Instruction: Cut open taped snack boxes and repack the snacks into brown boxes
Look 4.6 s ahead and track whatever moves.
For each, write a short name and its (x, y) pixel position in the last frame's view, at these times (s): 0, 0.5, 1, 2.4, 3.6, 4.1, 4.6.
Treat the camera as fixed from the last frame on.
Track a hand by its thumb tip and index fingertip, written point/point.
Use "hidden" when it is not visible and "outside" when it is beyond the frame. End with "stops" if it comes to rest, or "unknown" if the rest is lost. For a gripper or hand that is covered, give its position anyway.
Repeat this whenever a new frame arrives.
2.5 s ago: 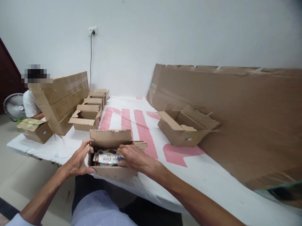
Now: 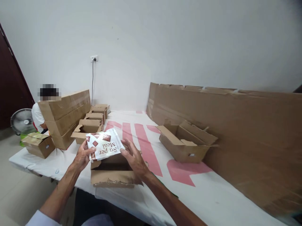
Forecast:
white Super Meal snack pouch: (105, 144) (111, 151) (105, 142) (108, 136) (161, 126) (155, 127) (141, 129)
open brown box with torn flaps: (86, 131) (86, 131) (86, 131) (86, 131) (91, 128) (94, 125) (95, 123)
left hand: (98, 149)/(96, 137) (95, 143)/(98, 142) (97, 142)/(96, 139) (102, 141)/(100, 136) (92, 138)/(90, 139) (93, 135)/(92, 135) unknown
right hand: (121, 148)/(122, 138) (115, 138)/(115, 141) (118, 138)/(115, 138) (114, 139)/(116, 139) (166, 133)/(163, 134) (161, 134)/(158, 135) (148, 136)/(145, 138)

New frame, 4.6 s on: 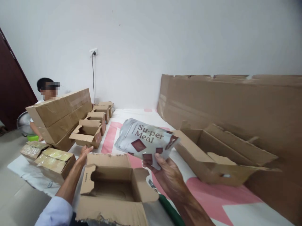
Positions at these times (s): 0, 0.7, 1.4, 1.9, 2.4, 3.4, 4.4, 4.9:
white Super Meal snack pouch: (145, 141) (124, 142) (76, 144) (82, 145) (86, 146) (83, 144) hidden hidden
open brown cardboard box: (113, 190) (113, 190) (113, 190) (114, 189) (113, 188) (109, 171) (69, 155) (69, 155)
brown box with yellowish tape: (55, 164) (56, 173) (57, 173) (57, 173) (57, 173) (57, 173) (57, 175) (62, 187)
right hand: (154, 153)/(151, 153) (131, 153)/(129, 148) (117, 157)/(116, 150) (128, 169)/(125, 156) (127, 170)/(124, 158) (124, 158)/(120, 150) (98, 149)/(103, 141) (87, 166)/(88, 158)

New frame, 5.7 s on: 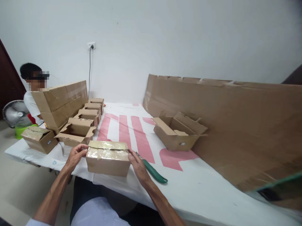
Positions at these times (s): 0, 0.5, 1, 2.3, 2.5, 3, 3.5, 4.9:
brown box with yellowish tape: (108, 158) (110, 156) (111, 153) (116, 156) (116, 156) (110, 155) (112, 155) (112, 154)
green utility knife: (153, 170) (153, 170) hidden (114, 141) (112, 141) (103, 141) (106, 142) (137, 141)
left hand: (89, 150)/(89, 149) (92, 148)/(93, 146) (93, 147)/(95, 146) (99, 157)/(105, 145) (98, 157)/(105, 145) (92, 155)/(97, 144) (94, 156)/(99, 145) (94, 155)/(99, 146)
right hand: (129, 152)/(124, 147) (129, 149)/(125, 144) (135, 152)/(133, 150) (117, 142)/(115, 144) (115, 143)/(113, 144) (104, 142)/(106, 143) (106, 143)/(110, 143) (141, 140)/(141, 142)

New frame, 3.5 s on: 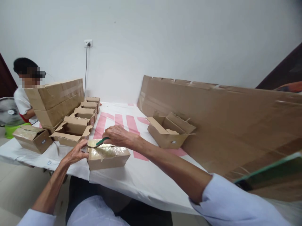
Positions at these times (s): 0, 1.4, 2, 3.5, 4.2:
brown box with yellowish tape: (108, 154) (109, 154) (108, 153) (110, 160) (110, 161)
green utility knife: (102, 141) (133, 140) (147, 162) (161, 172) (161, 172)
purple packet: hidden hidden (110, 153) (110, 153) (103, 159)
left hand: (90, 155)/(95, 144) (91, 154)/(96, 145) (91, 156)/(93, 139) (94, 152)/(98, 149) (92, 167)/(86, 145)
right hand: (103, 142)/(107, 142) (136, 140)/(137, 141) (149, 165)/(146, 161) (132, 151)/(130, 145) (114, 160)/(115, 156)

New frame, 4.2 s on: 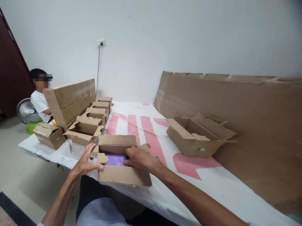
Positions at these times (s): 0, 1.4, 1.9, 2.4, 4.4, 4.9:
brown box with yellowish tape: (122, 163) (127, 167) (126, 166) (124, 163) (130, 165) (130, 165)
purple packet: (116, 160) (116, 163) hidden hidden (130, 144) (122, 134)
left hand: (103, 167)/(98, 144) (108, 184)/(102, 144) (108, 182)/(103, 144) (105, 174)/(102, 142) (110, 140)/(107, 126) (113, 136)/(103, 123)
right hand: (126, 162)/(128, 159) (120, 174)/(120, 161) unknown

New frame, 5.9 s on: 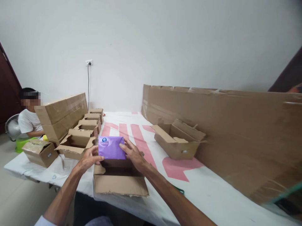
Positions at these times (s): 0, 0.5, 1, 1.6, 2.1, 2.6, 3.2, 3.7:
brown box with yellowish tape: (120, 175) (120, 175) (120, 175) (120, 175) (120, 175) (120, 175) (120, 175) (128, 182)
purple packet: (112, 148) (112, 148) (112, 148) (111, 147) (110, 139) (110, 140) (116, 135) (153, 138)
left hand: (104, 158)/(105, 149) (104, 158)/(104, 149) (105, 158)/(105, 149) (105, 156)/(105, 148) (105, 148)/(105, 142) (105, 149)/(104, 143) (107, 152)/(106, 139) (113, 200)/(113, 198)
right hand: (120, 143)/(119, 138) (119, 143)/(118, 138) (119, 143)/(117, 138) (118, 142)/(114, 138) (116, 136)/(113, 130) (116, 137)/(112, 132) (121, 135)/(119, 125) (156, 139)/(155, 136)

